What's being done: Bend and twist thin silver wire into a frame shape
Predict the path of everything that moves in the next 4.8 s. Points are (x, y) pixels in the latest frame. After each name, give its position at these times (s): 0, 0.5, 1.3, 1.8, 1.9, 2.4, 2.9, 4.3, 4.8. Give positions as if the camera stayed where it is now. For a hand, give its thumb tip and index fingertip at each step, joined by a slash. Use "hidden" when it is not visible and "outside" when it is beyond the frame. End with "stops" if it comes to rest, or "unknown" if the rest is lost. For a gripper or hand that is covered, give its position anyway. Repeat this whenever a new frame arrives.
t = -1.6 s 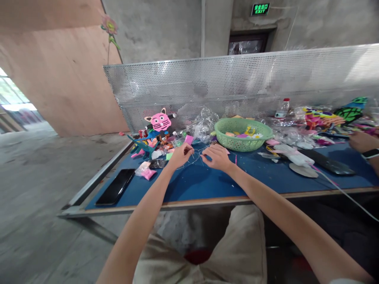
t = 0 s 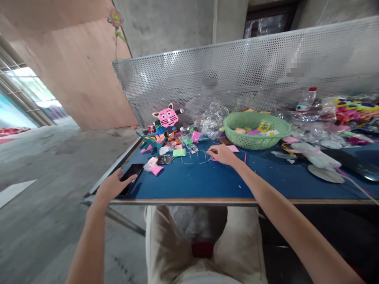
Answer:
left hand: (136, 176)/(125, 171) (155, 187)/(159, 183) (190, 148)/(194, 143) (194, 147)/(197, 147) (195, 146)/(197, 147) (195, 148)/(196, 148) (192, 147)/(193, 145) (195, 149)/(196, 150) (195, 149)/(197, 149)
right hand: (208, 152)/(209, 156) (208, 151)/(207, 152) (200, 146)/(197, 146) (200, 146)/(197, 146) (200, 146)/(198, 147) (199, 147)/(198, 149) (196, 150)/(196, 150) stops

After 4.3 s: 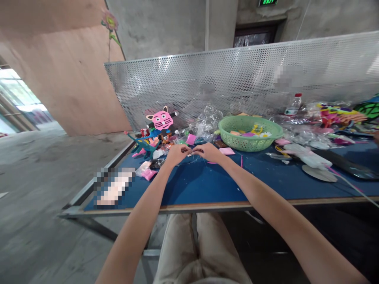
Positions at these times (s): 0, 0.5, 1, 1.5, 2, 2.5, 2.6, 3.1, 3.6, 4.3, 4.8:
right hand: (195, 153)/(192, 153) (195, 153)/(192, 152) (195, 151)/(194, 155) (196, 152)/(196, 157) (195, 151)/(193, 148) (194, 150)/(190, 145) (193, 150)/(189, 146) (194, 150)/(191, 149) (195, 149)/(194, 150) stops

